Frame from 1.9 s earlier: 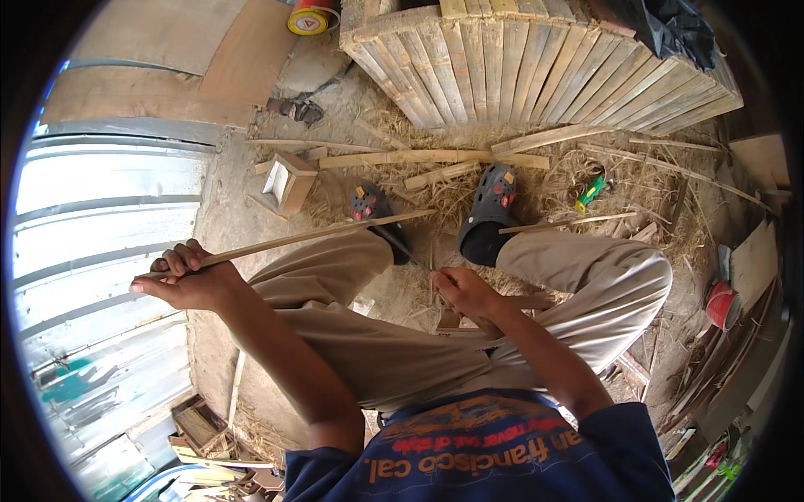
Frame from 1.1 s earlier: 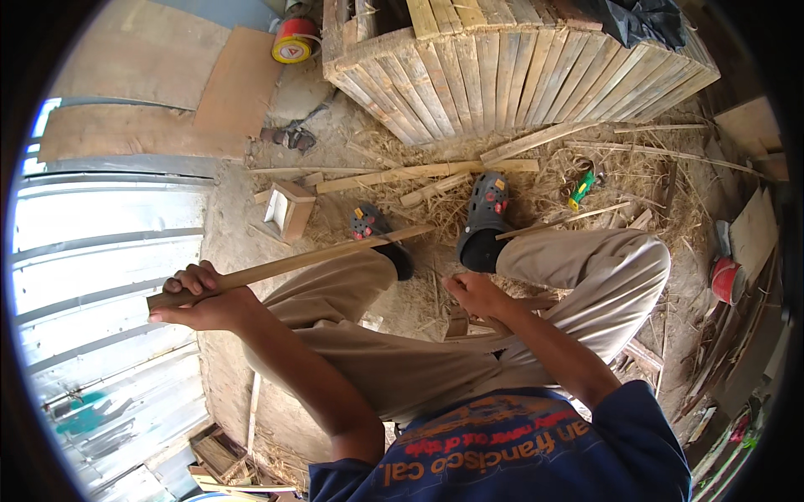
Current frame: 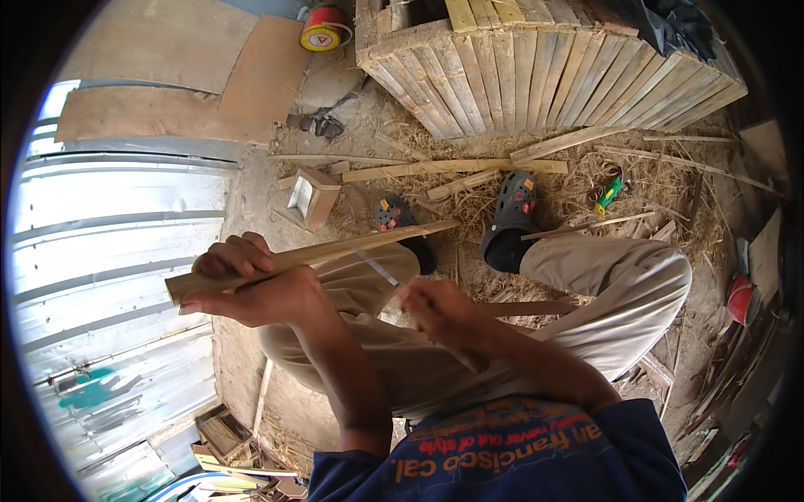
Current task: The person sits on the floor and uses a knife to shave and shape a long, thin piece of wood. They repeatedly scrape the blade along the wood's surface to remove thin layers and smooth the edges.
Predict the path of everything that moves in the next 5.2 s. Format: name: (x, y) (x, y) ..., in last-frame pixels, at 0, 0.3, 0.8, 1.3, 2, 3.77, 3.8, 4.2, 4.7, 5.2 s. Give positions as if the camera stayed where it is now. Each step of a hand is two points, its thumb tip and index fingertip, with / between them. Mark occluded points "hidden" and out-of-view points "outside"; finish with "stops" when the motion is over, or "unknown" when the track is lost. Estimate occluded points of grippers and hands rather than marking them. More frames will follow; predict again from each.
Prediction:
long bamboo slat: (320, 254) (325, 257) (318, 254) (328, 266) (323, 258) (321, 180) (320, 179) (321, 171) (374, 140) (413, 123)
long knife with wooden handle: (387, 276) (405, 248) (383, 271) (407, 264) (399, 263) (484, 196) (487, 194) (507, 184) stops
left hand: (178, 319)/(221, 264) (177, 324)/(222, 274) (173, 310)/(213, 272) (182, 334)/(226, 289) (175, 320)/(221, 273) (329, 182)/(346, 176) (328, 183)/(347, 177) (321, 185)/(375, 173) (389, 171)/(423, 174) (413, 164)/(421, 163)
right hand: (410, 290)/(415, 307) (410, 271)/(417, 292) (408, 302)/(423, 299) (420, 300)/(424, 294) (430, 294)/(437, 293) (487, 230)/(503, 227) (488, 229)/(502, 225) (496, 217)/(507, 216) (501, 211)/(506, 215) (496, 210)/(501, 216)

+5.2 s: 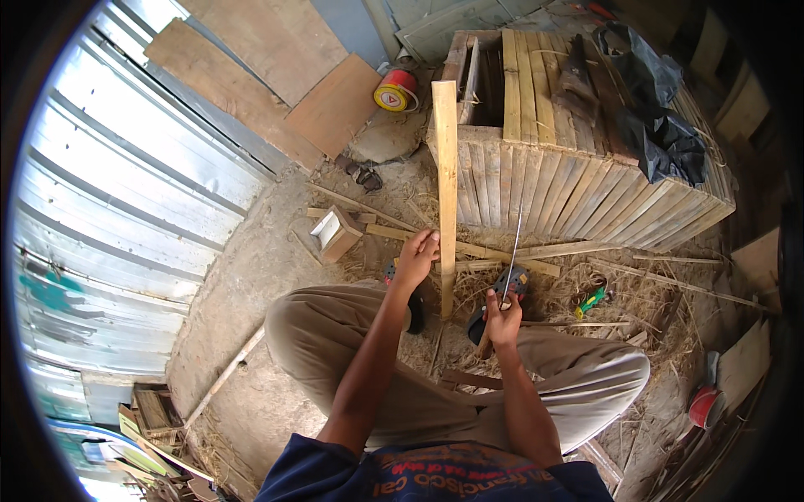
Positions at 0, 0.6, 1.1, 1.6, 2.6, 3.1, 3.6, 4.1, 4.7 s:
long bamboo slat: (447, 201) (456, 197) (466, 201) (481, 202) (377, 275) (368, 277) (375, 276) (365, 275) (369, 270)
long knife with wooden handle: (510, 274) (515, 282) (510, 284) (493, 296) (370, 302) (431, 321) (420, 322) (386, 316) (433, 311)
left hand: (437, 233)/(442, 235) (456, 232)/(454, 231) (457, 202)/(452, 200) (496, 197)/(486, 203) (239, 245)/(284, 267) (229, 247)/(269, 266) (235, 243)/(272, 265) (212, 258)/(271, 264) (230, 238)/(281, 254)
right hand: (491, 290)/(493, 297) (498, 292)/(500, 298) (494, 293)/(498, 300) (480, 302)/(491, 304) (397, 349)/(403, 342) (416, 343)/(422, 350) (418, 346)/(422, 351) (411, 342)/(407, 364) (441, 320)/(439, 340)

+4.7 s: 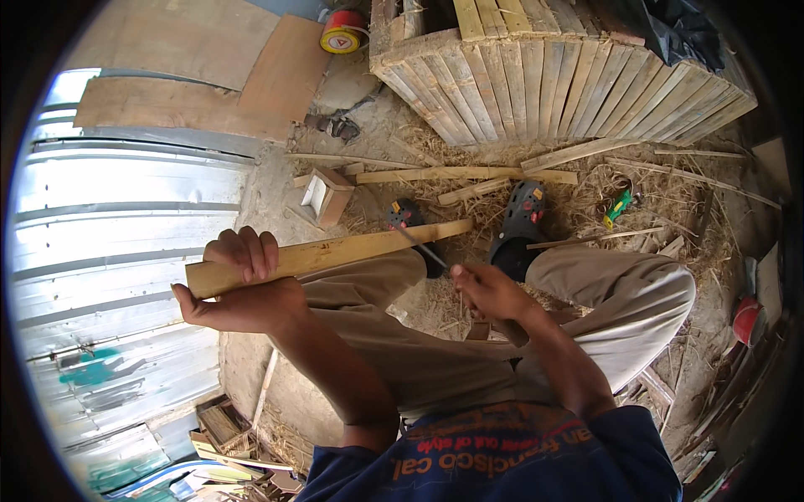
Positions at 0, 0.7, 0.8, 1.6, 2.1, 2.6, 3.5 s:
long bamboo slat: (333, 252) (365, 277) (367, 277) (345, 256) (309, 235) (360, 211) (400, 258)
long knife with wooden handle: (440, 261) (412, 274) (431, 272) (441, 246) (490, 191) (546, 86) (336, 155)
left hand: (173, 283)/(227, 276) (186, 324)/(280, 343) (185, 321)/(278, 342) (185, 285)/(246, 274) (220, 254)/(286, 191) (347, 219)/(382, 160) (397, 300)/(425, 235)
right hand: (450, 270)/(455, 291) (454, 290)/(464, 311) (456, 282)/(467, 307) (463, 260)/(476, 292) (492, 226)/(497, 232) (537, 264)/(513, 194) (430, 382)/(395, 239)

